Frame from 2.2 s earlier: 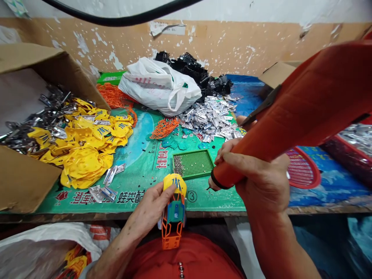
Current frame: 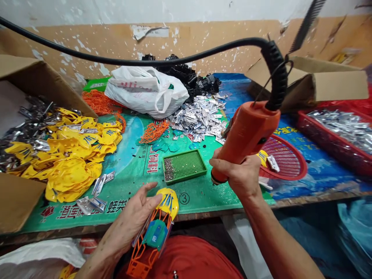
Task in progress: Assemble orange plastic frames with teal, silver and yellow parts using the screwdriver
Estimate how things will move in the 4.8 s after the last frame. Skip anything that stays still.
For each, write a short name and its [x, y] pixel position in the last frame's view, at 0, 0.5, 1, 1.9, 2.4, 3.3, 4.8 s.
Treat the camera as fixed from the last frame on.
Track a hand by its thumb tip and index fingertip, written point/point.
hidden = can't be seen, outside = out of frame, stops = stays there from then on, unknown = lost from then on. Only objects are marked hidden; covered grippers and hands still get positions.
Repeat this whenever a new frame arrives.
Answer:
orange electric screwdriver: [245, 136] [251, 137] [259, 127] [230, 136] [231, 142] [237, 143] [242, 112]
orange, teal and yellow toy car assembly: [155, 232] [173, 232] [181, 227] [179, 228] [185, 226] [187, 227] [176, 214]
left hand: [164, 190]/[159, 184] [183, 202]/[182, 193] [189, 201]/[195, 186] [192, 201]/[198, 204] [189, 207]/[189, 189] [188, 202]/[190, 195] [174, 190]/[177, 180]
right hand: [209, 158]/[217, 160] [210, 158]/[218, 159] [216, 159]/[224, 150] [197, 167]/[205, 145] [197, 168]/[209, 141] [199, 169]/[206, 147] [207, 140]/[218, 132]

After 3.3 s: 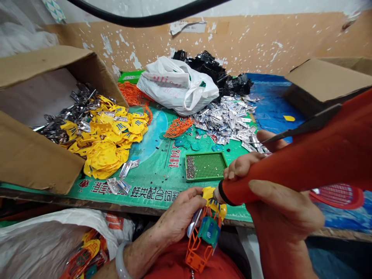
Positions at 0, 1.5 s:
orange electric screwdriver: [308, 157] [300, 121]
orange, teal and yellow toy car assembly: [207, 229] [198, 213]
left hand: [210, 203]/[211, 197] [198, 189]/[199, 179]
right hand: [247, 176]/[257, 154] [247, 145]/[259, 138]

